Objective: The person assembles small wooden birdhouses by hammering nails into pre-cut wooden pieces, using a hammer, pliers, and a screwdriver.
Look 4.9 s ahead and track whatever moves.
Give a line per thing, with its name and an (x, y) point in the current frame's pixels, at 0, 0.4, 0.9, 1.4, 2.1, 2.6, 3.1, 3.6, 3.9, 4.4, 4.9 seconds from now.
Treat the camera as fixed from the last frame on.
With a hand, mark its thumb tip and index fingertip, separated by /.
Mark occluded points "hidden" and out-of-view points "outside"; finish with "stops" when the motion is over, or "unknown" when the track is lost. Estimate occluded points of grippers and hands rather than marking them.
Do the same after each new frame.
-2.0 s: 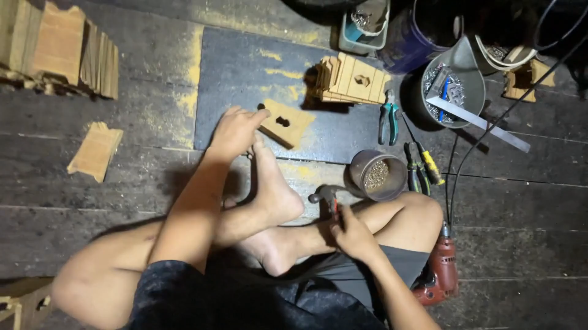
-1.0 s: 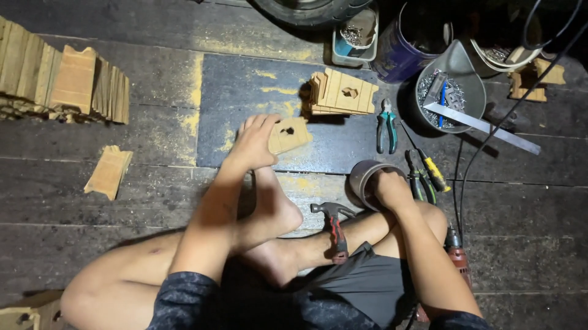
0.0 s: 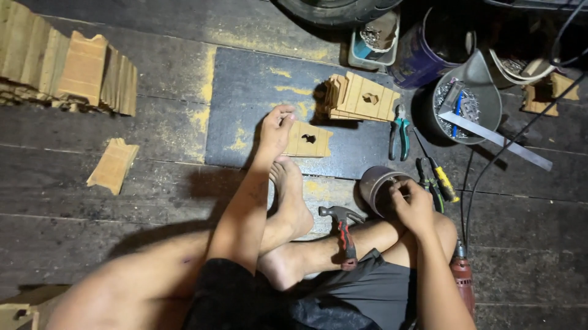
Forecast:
small wooden birdhouse: (306, 140) (307, 142) (299, 139) (296, 137) (295, 128) (291, 134) (291, 138) (291, 141) (291, 137) (304, 143) (312, 143)
left hand: (291, 113)/(293, 107) (292, 115)/(295, 113) (295, 116)/(295, 112) (296, 115)/(298, 112) (305, 141)/(293, 109) (295, 162)/(284, 106) (301, 157)/(293, 121) (298, 161)/(291, 122) (295, 161)/(292, 119) (298, 126)/(299, 123) (295, 124)/(300, 120)
right hand: (394, 190)/(395, 188) (362, 173)/(364, 172) (314, 131)/(315, 132) (299, 143)/(304, 144) (304, 133)/(305, 134) (299, 141)/(303, 140) (298, 145)/(302, 143) (300, 148)/(302, 146) (297, 151)/(299, 149) (303, 162)/(306, 144) (339, 240)/(348, 218)

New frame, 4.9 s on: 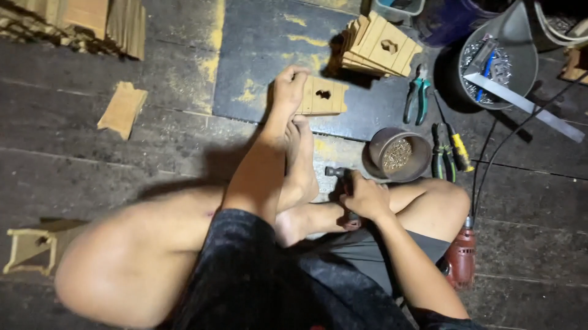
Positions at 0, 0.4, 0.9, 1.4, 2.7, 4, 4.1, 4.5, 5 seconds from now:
red and black claw hammer: (348, 191) (360, 184) (350, 145) (340, 171) (326, 129) (337, 134) (326, 132) (337, 132) (328, 134)
left hand: (304, 74)/(310, 70) (306, 77)/(312, 76) (306, 71)/(311, 63) (308, 73)/(304, 71) (305, 73)/(298, 80) (307, 69)/(300, 74) (311, 72)/(304, 78) stops
right hand: (340, 197)/(352, 178) (354, 191)/(360, 189) (343, 149)/(346, 138) (326, 182)/(339, 144) (321, 140)/(327, 121) (333, 140)/(340, 131) (318, 143)/(325, 130) (327, 142)/(335, 137) (321, 143)/(326, 127)

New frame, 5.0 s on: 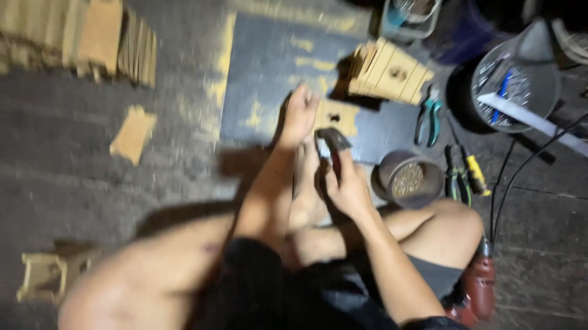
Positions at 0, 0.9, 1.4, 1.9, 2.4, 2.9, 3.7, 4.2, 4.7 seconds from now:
red and black claw hammer: (335, 158) (343, 151) (374, 188) (354, 198) (346, 207) stops
left hand: (317, 94)/(310, 102) (316, 92)/(308, 99) (318, 96)/(312, 95) (317, 145)/(321, 98) (317, 134)/(311, 92) (321, 114)/(296, 108) (322, 125)/(306, 114) (318, 121)/(311, 115) (323, 118)/(306, 112)
right hand: (328, 170)/(333, 153) (336, 163)/(342, 155) (365, 197)/(383, 170) (359, 207)/(364, 198) (436, 122)/(446, 113) (400, 186)/(402, 181) (401, 182)/(402, 176) (397, 183)/(401, 178) (405, 184)/(410, 177)

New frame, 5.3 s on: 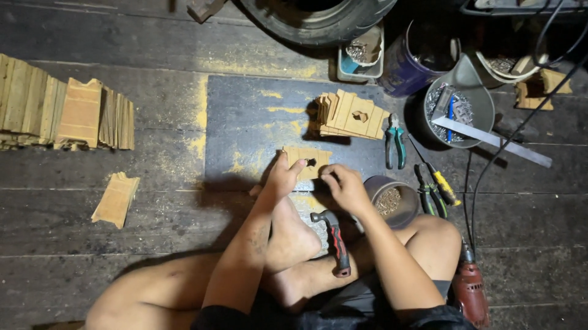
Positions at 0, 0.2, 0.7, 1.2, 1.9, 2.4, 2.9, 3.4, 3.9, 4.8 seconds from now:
small wooden birdhouse: (307, 161) (305, 161) (302, 160) (304, 163) (308, 165) (308, 164) (307, 164) (336, 161) stops
round cup of small nails: (393, 202) (393, 202) (393, 202) (393, 202) (387, 189) (384, 168) stops
stack of wooden panels with holes: (354, 116) (354, 116) (354, 116) (354, 116) (354, 116) (354, 116) (354, 116) (354, 116) (365, 106) (357, 102)
left hand: (303, 163)/(289, 158) (301, 164)/(292, 158) (302, 163)/(292, 160) (303, 161)/(294, 160) (300, 162)/(291, 159) (300, 163)/(291, 158) (301, 161)/(293, 159) (370, 125)/(398, 95) (366, 131)/(385, 88) (326, 119)/(306, 81)
right hand: (322, 175)/(323, 174) (318, 175)/(320, 170) (316, 168)/(312, 167) (328, 189)/(332, 184) (381, 194)/(385, 175) (375, 171)/(376, 156) (385, 167)/(387, 165) (409, 161)/(412, 162) (410, 172)/(412, 172) (371, 183)/(369, 177)

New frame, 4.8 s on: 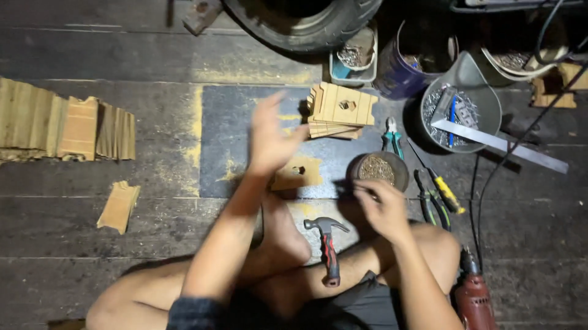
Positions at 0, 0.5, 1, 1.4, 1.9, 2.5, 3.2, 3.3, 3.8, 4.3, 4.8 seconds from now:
red and black claw hammer: (329, 248) (329, 248) (329, 248) (329, 248) (327, 242) (343, 200) (342, 198) (324, 197) (335, 204) (332, 200) (321, 196)
left hand: (309, 127)/(287, 90) (299, 168)/(272, 153) (293, 165)/(275, 148) (293, 166)/(277, 149) (294, 165)/(276, 150) stops
right hand: (358, 192)/(355, 185) (302, 182)/(307, 175) (302, 183)/(308, 181) (303, 188)/(308, 185) (313, 246)/(335, 229) (332, 214)/(346, 185) (332, 214)/(338, 199) (318, 211)/(324, 192) (326, 215)/(331, 206) (322, 212)/(327, 196) (318, 213)/(321, 194)

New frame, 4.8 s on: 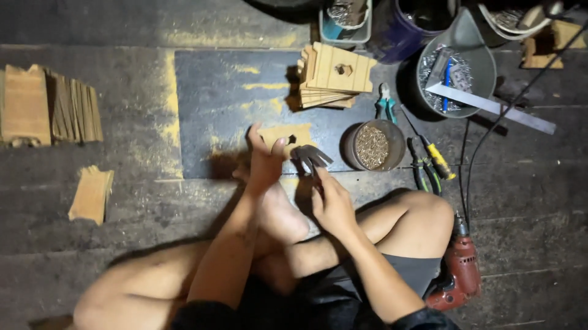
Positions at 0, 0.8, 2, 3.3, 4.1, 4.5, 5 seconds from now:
small wooden birdhouse: (288, 140) (288, 143) (287, 150) (267, 137) stops
red and black claw hammer: (314, 171) (315, 183) (358, 196) stops
yellow-handled file: (430, 147) (430, 147) (470, 180) (354, 160) (356, 149) (353, 147) (350, 143)
left hand: (283, 140)/(258, 123) (284, 138)/(260, 124) (256, 155)/(268, 126) (355, 158)/(350, 148) (352, 154)/(352, 139) (351, 151)/(352, 137) (343, 137)/(344, 135)
right hand: (314, 188)/(315, 168) (321, 200)/(318, 177) (485, 205)/(495, 200) (362, 168)/(361, 156) (366, 156)/(359, 141) (362, 154)/(359, 146) (366, 150)/(366, 136)

